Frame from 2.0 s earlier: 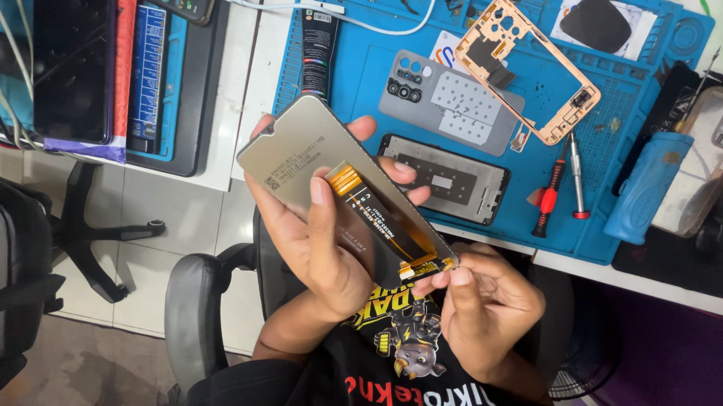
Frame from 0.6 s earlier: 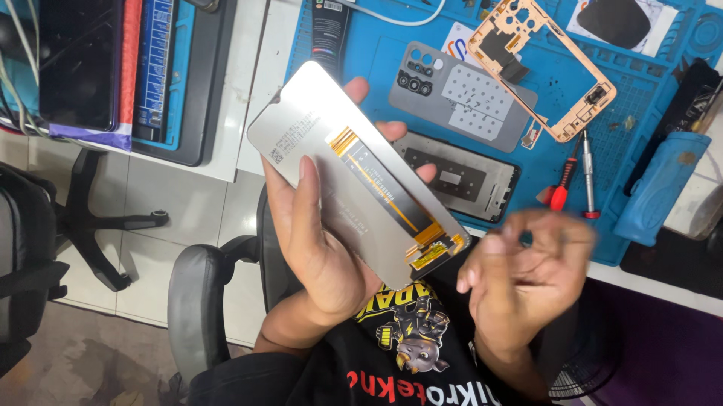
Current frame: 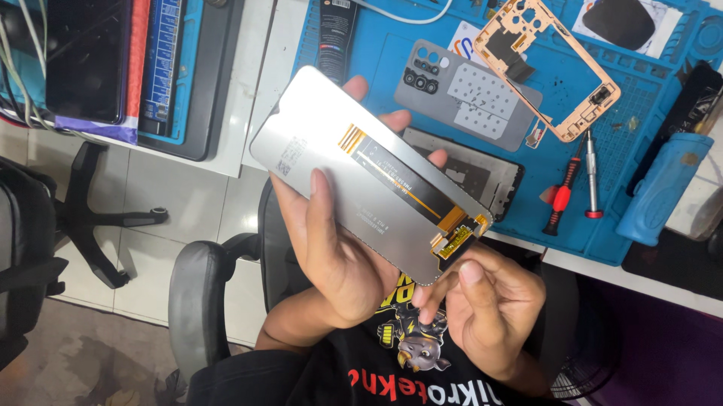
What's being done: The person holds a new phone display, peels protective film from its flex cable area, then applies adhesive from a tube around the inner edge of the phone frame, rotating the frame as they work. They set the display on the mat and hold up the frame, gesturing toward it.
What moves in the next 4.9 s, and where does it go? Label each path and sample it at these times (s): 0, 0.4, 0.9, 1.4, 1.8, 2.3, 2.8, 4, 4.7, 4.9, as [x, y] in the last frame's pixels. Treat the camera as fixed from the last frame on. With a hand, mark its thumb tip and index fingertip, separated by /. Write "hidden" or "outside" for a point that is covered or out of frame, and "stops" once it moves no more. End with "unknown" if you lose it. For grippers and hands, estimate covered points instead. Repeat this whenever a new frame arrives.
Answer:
phone display panel with orange flex cable: [371, 175] [372, 208] [386, 167] [419, 275] [407, 266] [406, 280] [411, 277] [294, 254] [20, 324] [32, 327]
left hand: [311, 164]/[311, 101] [311, 217]/[285, 144] [243, 269]/[219, 115] [327, 308]/[440, 208] [416, 289]/[407, 247] [417, 299]/[398, 241] [416, 295]/[402, 248] [335, 251]/[303, 207] outside [23, 330]/outside
right hand: [476, 265]/[442, 250] [512, 273]/[479, 263] [534, 250]/[525, 203] [558, 213]/[536, 169] [545, 224]/[505, 213] [531, 251]/[516, 225] [517, 267]/[517, 230] [325, 173]/[329, 150] outside outside

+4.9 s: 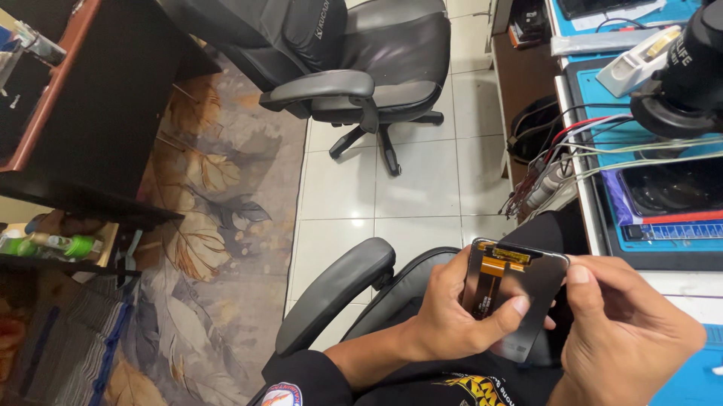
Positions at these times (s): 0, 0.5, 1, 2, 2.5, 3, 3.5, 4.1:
phone display panel with orange flex cable: [511, 298] [514, 302] [582, 367] outside outside outside outside outside
left hand: [521, 304]/[519, 272] [524, 311]/[529, 271] [589, 380]/[598, 341] outside outside outside outside outside
right hand: [571, 267]/[575, 261] [603, 287]/[589, 284] [702, 381]/[686, 368] outside outside outside outside outside

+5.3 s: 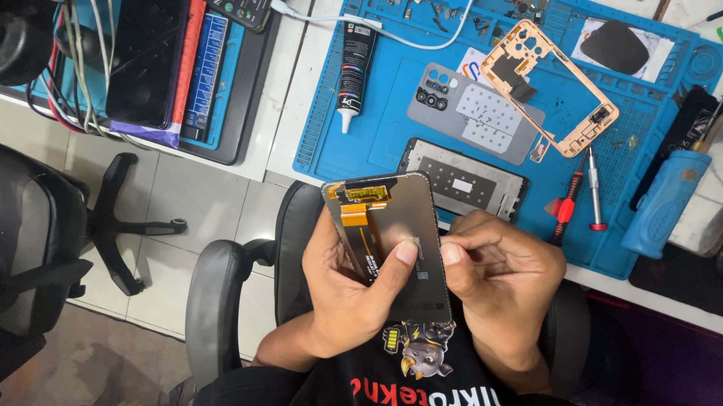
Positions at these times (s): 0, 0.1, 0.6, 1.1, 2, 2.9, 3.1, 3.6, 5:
phone display panel with orange flex cable: [389, 248] [390, 248] [376, 235] [350, 222] [143, 289] [235, 216] [261, 195] [345, 178] [358, 180]
left hand: [406, 247]/[384, 200] [407, 247]/[385, 200] [393, 233]/[368, 191] [352, 219]/[322, 170] [55, 361]/[19, 348] [216, 211]/[172, 175] [268, 187]/[224, 146] [357, 173]/[322, 132] [372, 179]/[334, 141]
right hand: [442, 244]/[448, 249] [443, 246]/[447, 248] [436, 260]/[444, 264] [422, 249]/[431, 255] [254, 237]/[263, 241] [361, 258]/[364, 254] [423, 242]/[414, 253] [434, 270]/[468, 252] [458, 257]/[446, 255]

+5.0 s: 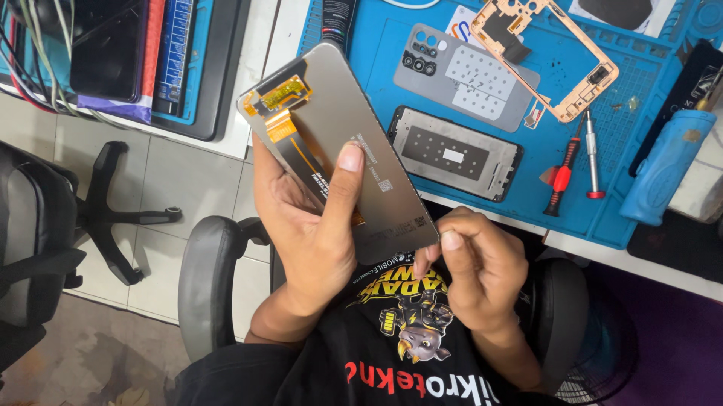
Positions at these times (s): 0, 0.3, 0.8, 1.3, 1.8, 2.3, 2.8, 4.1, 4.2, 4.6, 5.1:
phone display panel with orange flex cable: [339, 155] [326, 149] [323, 149] [362, 170] [451, 237] [474, 243] [478, 252] [467, 254] [466, 253] [467, 250] [449, 231]
left hand: [351, 151]/[310, 112] [337, 145]/[293, 111] [332, 148]/[289, 114] [373, 166]/[341, 109] [464, 242]/[463, 172] [481, 259]/[481, 200] [484, 268]/[485, 223] [466, 276]/[482, 231] [466, 275]/[483, 232] [468, 274]/[479, 230] [452, 252]/[438, 217]
right hand: [447, 234]/[435, 232] [442, 237]/[437, 238] [435, 239]/[437, 231] [532, 257]/[525, 260] [541, 258]/[533, 232] [571, 234]/[547, 224] [545, 226]/[547, 217] [497, 249]/[496, 225] [497, 250]/[497, 227] [504, 236]/[498, 212] [571, 186]/[549, 184]

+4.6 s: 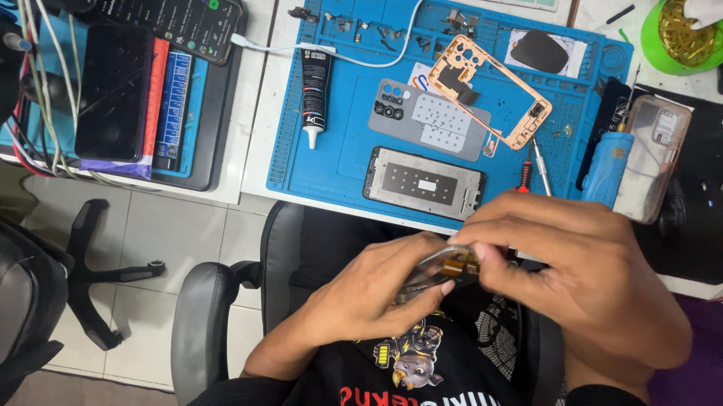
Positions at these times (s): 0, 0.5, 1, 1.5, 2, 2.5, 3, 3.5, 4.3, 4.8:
phone display panel with orange flex cable: [443, 271] [427, 257] [331, 153] [359, 84] [370, 99] [364, 84] [363, 87] [367, 92] stops
black phone frame with silver plate: [425, 184] [425, 184] [425, 184] [425, 184] [426, 185] [467, 222] [502, 281] [521, 214] [447, 186] [438, 174]
black adhesive tube: [314, 90] [314, 90] [314, 90] [314, 90] [314, 90] [314, 90] [314, 90] [314, 90] [314, 90] [301, 101]
small white tube cap: [312, 140] [312, 140] [312, 140] [312, 140] [312, 140] [312, 140] [312, 140] [312, 140] [312, 140] [350, 179]
left hand: [447, 293]/[451, 252] [431, 275]/[416, 245] [329, 136]/[325, 88] [379, 77]/[379, 27] [385, 87]/[379, 43] [370, 75]/[349, 19] [369, 80]/[341, 18] [376, 84]/[338, 21] [299, 95]/[287, 73] [303, 137]/[284, 122]
right hand: [471, 254]/[462, 234] [519, 206]/[502, 206] [597, 189]/[591, 191] [484, 234]/[523, 169] [454, 233]/[469, 164] [489, 297]/[544, 224] [525, 384]/[615, 331] [505, 292]/[622, 231] [459, 236]/[478, 176] [428, 232]/[431, 210]

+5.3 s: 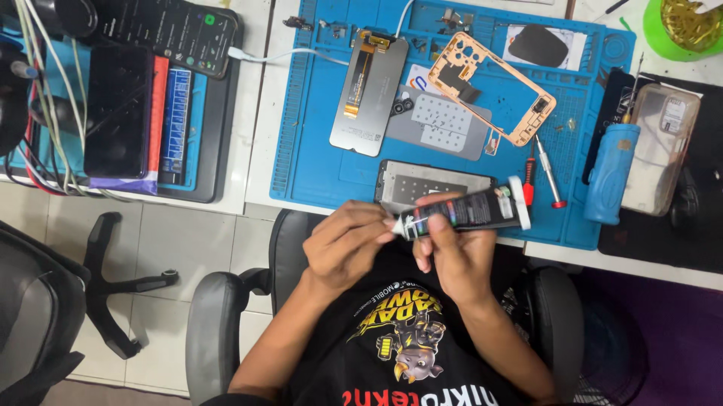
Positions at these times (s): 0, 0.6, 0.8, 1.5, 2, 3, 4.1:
black phone frame with silver plate: [434, 184] [434, 184] [434, 184] [434, 184] [450, 187] [564, 171] [517, 173]
black adhesive tube: [465, 211] [479, 186] [493, 185] [573, 193] [573, 182] [598, 288] [568, 275]
small white tube cap: [394, 227] [394, 179] [393, 181] hidden hidden [315, 149] [315, 149]
left hand: [392, 226]/[382, 221] [396, 197]/[387, 179] [383, 172]/[377, 175] [382, 229]/[364, 149] [381, 230]/[385, 148] [411, 184]/[516, 182] [408, 195]/[511, 196]
right hand: [426, 218]/[419, 205] [443, 196]/[440, 175] [453, 190]/[446, 170] [539, 198]/[534, 171] [553, 196]/[532, 169] [559, 286]/[597, 259] [536, 273]/[575, 249]

